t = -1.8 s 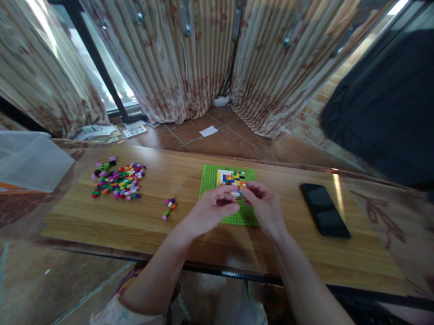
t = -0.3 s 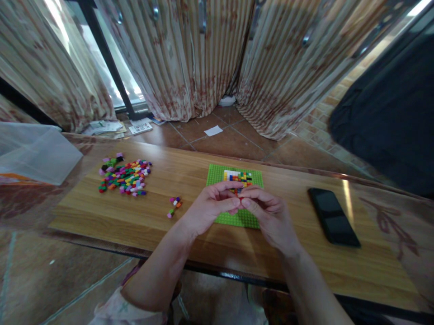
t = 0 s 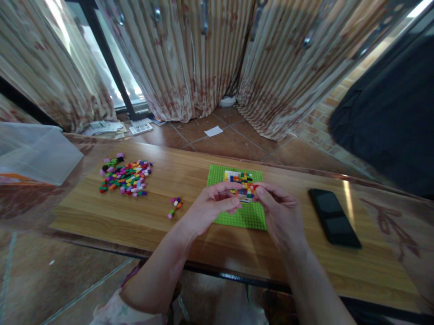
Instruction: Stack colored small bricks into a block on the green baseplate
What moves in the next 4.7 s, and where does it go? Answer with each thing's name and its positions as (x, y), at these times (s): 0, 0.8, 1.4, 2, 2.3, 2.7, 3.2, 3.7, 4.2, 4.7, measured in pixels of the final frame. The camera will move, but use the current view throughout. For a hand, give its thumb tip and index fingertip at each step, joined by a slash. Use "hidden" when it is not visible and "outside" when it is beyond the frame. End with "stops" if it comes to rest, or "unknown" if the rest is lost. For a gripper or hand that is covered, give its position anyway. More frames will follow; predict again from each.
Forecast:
small white brick: hidden hidden hidden hidden hidden (233, 191) (237, 194) (254, 186) (245, 192) (251, 189)
left hand: (244, 202)/(245, 189) (245, 220)/(252, 193) (246, 220)/(252, 192) (247, 219)/(252, 196) (245, 203)/(241, 204) (238, 193)/(238, 189) (242, 195)/(239, 185) (242, 198)/(244, 191) (246, 216)/(254, 193) (249, 216)/(251, 192)
right hand: (257, 189)/(256, 187) (247, 188)/(246, 187) (248, 186)/(251, 181) (245, 186)/(250, 180) (263, 182)/(263, 179) (251, 189)/(247, 186) (239, 195)/(235, 192) (257, 188)/(255, 187) (246, 192)/(246, 191) (252, 188)/(252, 187)

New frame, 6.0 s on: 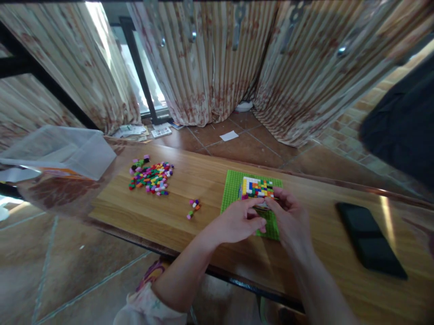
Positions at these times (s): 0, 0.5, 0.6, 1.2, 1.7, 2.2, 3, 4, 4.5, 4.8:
handful of mixed colored bricks: (194, 209) (194, 209) (194, 209) hidden hidden (190, 182) (115, 197) (123, 195) (172, 187) (214, 196)
light blue brick: hidden hidden hidden hidden hidden hidden hidden (176, 190) (252, 208) (278, 196)
left hand: (267, 225)/(274, 204) (229, 176)/(232, 175) (191, 162)/(194, 161) (177, 164)/(180, 164) (181, 167)/(185, 166) (182, 169)/(187, 171) (95, 186)/(90, 186) (111, 178)/(105, 179) (169, 167)/(170, 166) (221, 178)/(224, 180)
right hand: (266, 196)/(271, 189) (280, 196)/(281, 192) (238, 215)/(237, 207) (195, 209)/(193, 209) (194, 200)/(191, 197) (182, 172)/(188, 181) (159, 191)/(161, 189) (174, 192)/(173, 191) (252, 213)/(249, 205) (280, 198)/(276, 196)

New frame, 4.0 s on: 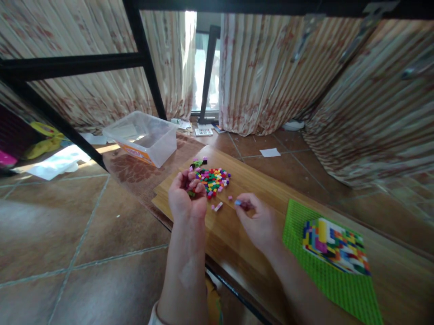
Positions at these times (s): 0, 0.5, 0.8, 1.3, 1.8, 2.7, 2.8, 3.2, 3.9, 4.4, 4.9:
handful of mixed colored bricks: (191, 192) (247, 202) (293, 229) hidden hidden hidden hidden hidden hidden hidden hidden
light blue brick: (238, 203) (339, 262) (384, 263) (346, 247) (346, 248) (341, 248) (341, 249) (343, 250) stops
lilac brick: hidden hidden hidden hidden hidden hidden hidden hidden hidden (203, 188) (234, 195)
left hand: (187, 173)/(186, 174) (244, 180)/(249, 180) (301, 211)/(307, 215) (331, 229)/(319, 226) (347, 246)/(345, 249) (350, 257)/(352, 256) (351, 258)/(355, 258) (353, 259)/(355, 260) (244, 190)/(242, 195) (211, 194)/(209, 193) (239, 197)/(234, 199)
right hand: (238, 206)/(235, 203) (340, 270)/(332, 256) (389, 268)/(377, 260) (354, 252)/(345, 248) (353, 252)/(344, 247) (351, 245)/(357, 235) (350, 244)/(356, 234) (349, 242)/(353, 233) (362, 249)/(352, 241) (360, 249)/(352, 244) (366, 250)/(354, 243)

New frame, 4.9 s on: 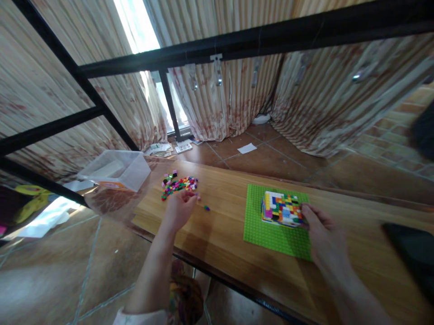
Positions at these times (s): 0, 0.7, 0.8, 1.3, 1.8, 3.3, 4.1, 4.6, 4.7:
handful of mixed colored bricks: hidden hidden hidden hidden hidden (259, 215) (257, 216) (243, 215) (243, 216)
lilac brick: (197, 196) (287, 218) (295, 225) (287, 208) (286, 209) hidden hidden (290, 209) (290, 209)
dark purple brick: hidden hidden hidden hidden hidden (267, 213) (291, 215) (316, 211) (313, 213)
small pale pinkish-white brick: hidden hidden hidden hidden hidden (259, 210) (286, 233) stops
left hand: (201, 197)/(200, 199) (302, 226)/(291, 232) (304, 224)/(293, 231) (284, 214)/(288, 215) (288, 219)/(296, 217) (247, 186)/(272, 188) (251, 191)/(269, 192) (246, 192)/(255, 192) (251, 196)/(257, 195)
right hand: (303, 207)/(300, 205) (297, 228)/(287, 221) (300, 227)/(291, 222) (293, 214)/(288, 212) (289, 211)/(290, 211) (284, 220)/(276, 213) (290, 219)/(286, 216) (313, 216)/(306, 208) (313, 218)/(306, 211)

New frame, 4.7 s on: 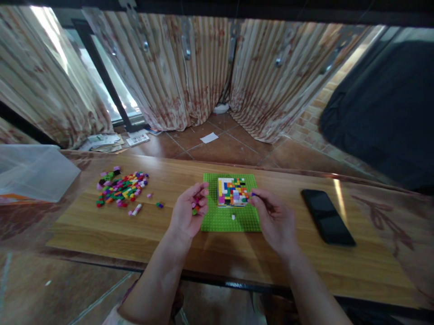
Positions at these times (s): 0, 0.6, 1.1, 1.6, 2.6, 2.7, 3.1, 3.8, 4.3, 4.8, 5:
dark purple brick: (253, 194) (243, 200) (241, 200) (243, 198) (243, 197) (245, 199) (245, 199) hidden hidden hidden hidden
small pale pinkish-white brick: (233, 217) (233, 217) (233, 217) (233, 217) (233, 217) (233, 217) (233, 215) (242, 199) (235, 195) (240, 197) hidden
left hand: (201, 186)/(207, 185) (231, 199)/(233, 202) (237, 206)/(243, 203) (237, 206)/(244, 205) (236, 203)/(242, 203) (233, 199)/(237, 200) (218, 191)/(220, 192) (229, 198)/(232, 201) (234, 204)/(242, 205) stops
right hand: (254, 198)/(249, 193) (246, 201)/(243, 199) (242, 201)/(241, 198) (245, 197)/(246, 192) (243, 194)/(245, 191) (249, 193)/(249, 192) (233, 216)/(233, 218) (247, 202)/(238, 196) (239, 201)/(232, 196) (244, 196)/(242, 190) (242, 195)/(241, 189)

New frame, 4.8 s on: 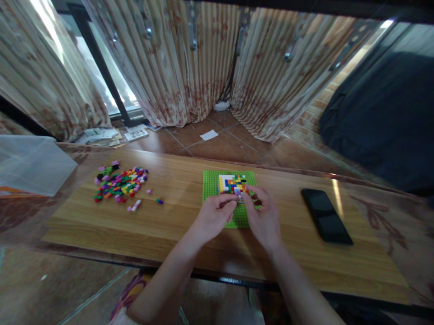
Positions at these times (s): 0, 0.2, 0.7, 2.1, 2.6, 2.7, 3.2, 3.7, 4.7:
small magenta brick: hidden hidden hidden (247, 190) (235, 193) (235, 194) (241, 194) (238, 195) hidden
left hand: (238, 202)/(245, 202) (237, 203)/(245, 201) (238, 199)/(243, 200) (209, 182)/(218, 185) (230, 196)/(235, 197) (231, 198)/(238, 199) (234, 202)/(242, 202) (235, 204)/(244, 198) (200, 179)/(215, 178)
right hand: (245, 194)/(243, 188) (243, 193)/(242, 187) (241, 192)/(242, 186) (249, 196)/(245, 192) (239, 198)/(232, 195) (238, 198)/(232, 194) (242, 196)/(241, 189) (240, 194)/(243, 186) (227, 209)/(221, 204)

